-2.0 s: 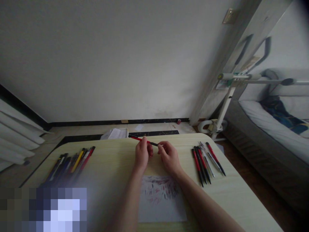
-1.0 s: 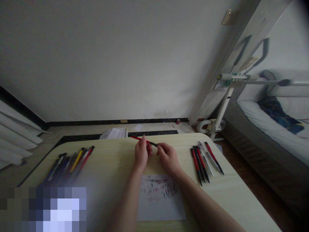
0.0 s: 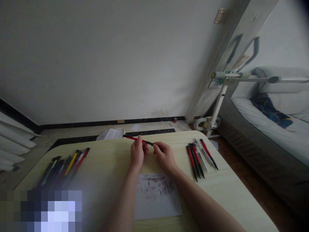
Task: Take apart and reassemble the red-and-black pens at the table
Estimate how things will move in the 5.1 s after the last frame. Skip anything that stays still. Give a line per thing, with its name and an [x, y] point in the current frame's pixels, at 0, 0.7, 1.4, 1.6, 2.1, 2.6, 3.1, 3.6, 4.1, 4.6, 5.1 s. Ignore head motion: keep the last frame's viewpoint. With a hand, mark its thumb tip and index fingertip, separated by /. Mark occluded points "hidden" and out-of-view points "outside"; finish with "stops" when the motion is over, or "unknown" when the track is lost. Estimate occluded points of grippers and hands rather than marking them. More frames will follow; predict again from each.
red-and-black pen barrel: [135, 139] [135, 139] [135, 140] [135, 139] [135, 139] [136, 140] [141, 144] [139, 142] stops
black pen grip section: [150, 143] [149, 143] [150, 144] [150, 143] [150, 143] [152, 141] [156, 141] [154, 139] stops
left hand: [141, 137]/[145, 146] [141, 137]/[145, 147] [141, 138]/[143, 147] [141, 137]/[143, 146] [141, 137]/[143, 147] [143, 139]/[148, 145] [150, 141]/[154, 141] [144, 140]/[148, 139] [141, 140]/[147, 139] [143, 141]/[148, 141] [145, 141]/[148, 140]
right hand: [155, 145]/[151, 147] [155, 145]/[151, 147] [155, 146]/[151, 146] [155, 146]/[151, 146] [155, 146]/[151, 146] [157, 144]/[155, 145] [159, 141]/[158, 142] [157, 140]/[156, 137] [155, 139]/[154, 136] [153, 140]/[153, 138] [156, 139]/[156, 140]

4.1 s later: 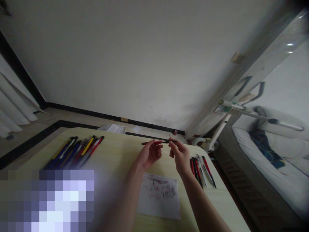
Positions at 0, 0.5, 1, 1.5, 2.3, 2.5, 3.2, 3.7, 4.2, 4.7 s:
red-and-black pen barrel: [152, 142] [152, 143] [152, 143] [153, 143] [151, 144] [152, 144] [151, 144] [150, 143] [150, 143] [147, 139]
black pen grip section: [167, 142] [167, 142] [168, 143] [170, 145] [170, 145] stops
left hand: [156, 141]/[161, 142] [157, 142]/[161, 143] [159, 143]/[162, 143] [159, 143]/[163, 144] [158, 143]/[160, 143] [158, 144]/[161, 144] [158, 143]/[160, 144] [157, 143]/[158, 143] [155, 142]/[157, 141] [150, 138]/[154, 138]
right hand: [170, 143]/[168, 141] [168, 144]/[166, 142] [171, 144]/[169, 145] [174, 146]/[171, 152] [175, 147]/[173, 153] [175, 147]/[172, 153] [175, 147]/[172, 153] [176, 147]/[172, 149] stops

